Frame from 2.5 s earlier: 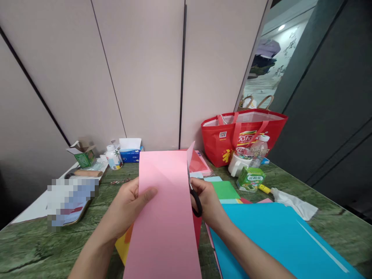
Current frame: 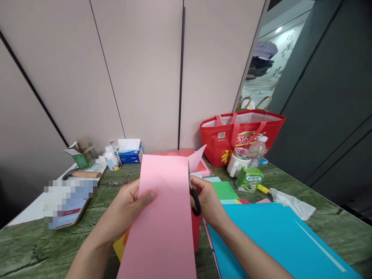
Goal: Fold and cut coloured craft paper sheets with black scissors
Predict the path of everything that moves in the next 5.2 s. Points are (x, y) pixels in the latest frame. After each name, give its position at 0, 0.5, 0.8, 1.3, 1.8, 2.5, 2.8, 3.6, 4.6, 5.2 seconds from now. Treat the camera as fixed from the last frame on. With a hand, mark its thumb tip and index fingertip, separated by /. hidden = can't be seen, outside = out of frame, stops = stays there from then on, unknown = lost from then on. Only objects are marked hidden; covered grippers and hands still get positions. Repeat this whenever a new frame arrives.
black scissors: (192, 191) (192, 191) (192, 191) (192, 191) (192, 191) (191, 191) (191, 190) (191, 192) (184, 222) (185, 221)
pink paper sheet: (162, 211) (162, 211) (162, 211) (161, 211) (161, 211) (160, 211) (161, 212) (174, 211) (165, 236) (170, 237)
left hand: (160, 192)/(164, 186) (160, 193)/(164, 185) (159, 192)/(164, 186) (159, 193)/(163, 189) (158, 193)/(161, 187) (157, 192)/(161, 188) (157, 195)/(161, 188) (158, 183)/(145, 156) (162, 197)/(171, 186) (161, 201)/(169, 191)
right hand: (175, 197)/(183, 192) (175, 196)/(184, 193) (175, 195)/(184, 193) (175, 196)/(185, 193) (178, 196)/(185, 192) (180, 195)/(185, 191) (175, 198)/(184, 191) (175, 200)/(182, 198) (186, 247)/(173, 236) (172, 226)/(170, 239)

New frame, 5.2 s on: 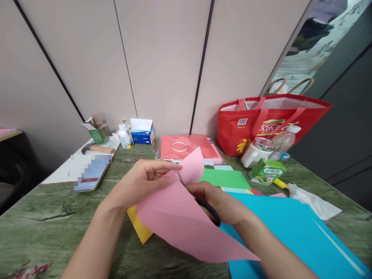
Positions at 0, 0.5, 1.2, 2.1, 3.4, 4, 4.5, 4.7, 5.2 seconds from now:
black scissors: (198, 201) (198, 201) (199, 202) (199, 205) (198, 204) (206, 194) (219, 167) (227, 168) (234, 166)
pink paper sheet: (183, 213) (182, 216) (179, 215) (178, 217) (177, 216) (173, 198) (184, 171) (186, 163) (193, 170)
left hand: (175, 179)/(183, 170) (174, 185)/(184, 176) (170, 188)/(182, 172) (169, 189)/(183, 172) (171, 192)/(183, 172) (162, 166)/(165, 153) (171, 162)/(177, 165) (186, 171)/(189, 171) (190, 171)/(194, 169)
right hand: (185, 204)/(183, 215) (183, 209)/(179, 214) (189, 215)/(180, 216) (195, 216)/(184, 220) (188, 211)/(183, 221) (199, 212)/(203, 198) (204, 176)/(209, 167) (209, 173)/(213, 163) (215, 168)/(218, 152)

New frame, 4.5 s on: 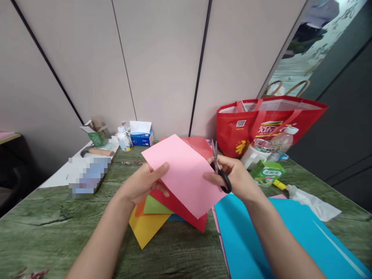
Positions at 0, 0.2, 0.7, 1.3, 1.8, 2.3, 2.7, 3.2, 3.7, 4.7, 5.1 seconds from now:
black scissors: (219, 169) (226, 170) (233, 168) (216, 179) (218, 177) (201, 187) (222, 177) (223, 178) (234, 172) (248, 160) (189, 207)
pink paper sheet: (184, 174) (185, 165) (192, 172) (190, 173) (186, 167) (187, 185) (187, 183) (192, 182) (197, 171) (181, 155) (158, 148)
left hand: (170, 165)/(176, 167) (185, 173)/(188, 173) (189, 174)/(194, 171) (189, 178)/(187, 166) (182, 171)/(181, 164) (186, 181)/(192, 182) (177, 174)/(180, 178) (182, 174)/(185, 173) (190, 176)/(191, 170) (185, 165)/(184, 161) (164, 154)/(163, 147)
right hand: (203, 178)/(208, 170) (209, 176)/(212, 165) (214, 170)/(217, 155) (202, 173)/(204, 164) (204, 171)/(206, 162) (205, 180)/(193, 180) (220, 172)/(212, 170) (209, 172)/(208, 169) (219, 170)/(218, 161) (228, 158)/(238, 141) (175, 245)/(172, 207)

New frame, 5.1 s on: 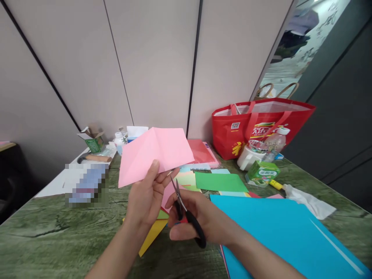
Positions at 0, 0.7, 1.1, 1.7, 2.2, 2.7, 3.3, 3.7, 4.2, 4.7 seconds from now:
black scissors: (185, 211) (186, 204) (184, 204) stops
pink paper sheet: (155, 153) (164, 162) (162, 165) stops
left hand: (160, 159)/(159, 152) (177, 171)/(173, 173) (171, 171)/(169, 174) (169, 175)/(166, 176) (169, 174)/(168, 179) (168, 174)/(167, 179) (168, 173)/(168, 180) (168, 173)/(170, 182) (167, 174)/(170, 181) (168, 175)/(168, 176)
right hand: (171, 250)/(169, 212) (167, 219)/(172, 206) (165, 218)/(170, 204) stops

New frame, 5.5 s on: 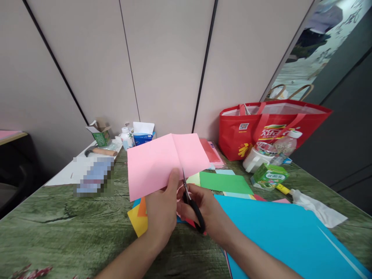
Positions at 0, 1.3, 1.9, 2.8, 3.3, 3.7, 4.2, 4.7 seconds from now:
left hand: (176, 169)/(174, 172) (177, 171)/(178, 176) (177, 171)/(179, 177) (180, 173)/(176, 171) (181, 172)/(177, 173) (181, 172)/(177, 173) (181, 172)/(180, 178) (184, 172)/(184, 180)
right hand: (171, 211)/(178, 203) (170, 207)/(176, 205) (171, 205)/(179, 207) (173, 206)/(180, 190) (174, 204)/(179, 191) (173, 203)/(178, 191) stops

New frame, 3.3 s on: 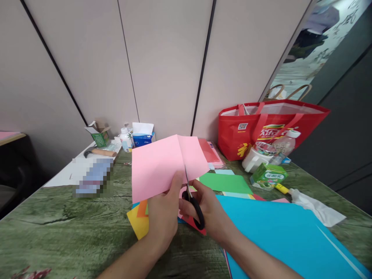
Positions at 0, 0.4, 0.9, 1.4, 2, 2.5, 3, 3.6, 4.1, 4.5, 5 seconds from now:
black scissors: (191, 199) (191, 199) (191, 199) (191, 199) (195, 197) (195, 196) (195, 197) (195, 197) (224, 178) (227, 167) (236, 164)
pink paper sheet: (170, 165) (169, 164) (168, 164) (170, 164) (174, 165) (175, 165) (175, 165) (174, 166) (167, 153) (200, 200) (198, 183)
left hand: (181, 172)/(176, 173) (180, 172)/(176, 174) (180, 172)/(180, 178) (183, 173)/(183, 180) (188, 176)/(182, 180) (190, 176)/(183, 178) (188, 175)/(184, 178) (188, 175)/(186, 182) (174, 161)/(174, 166) (193, 186)/(191, 201) (176, 162)/(189, 176)
right hand: (173, 204)/(178, 192) (173, 203)/(178, 192) (172, 202)/(175, 191) (172, 202)/(175, 193) (176, 202)/(179, 182) (177, 200)/(179, 183) (176, 199)/(179, 186) (177, 199)/(177, 185) (204, 184)/(204, 179) (210, 168)/(210, 160) (217, 158)/(215, 150)

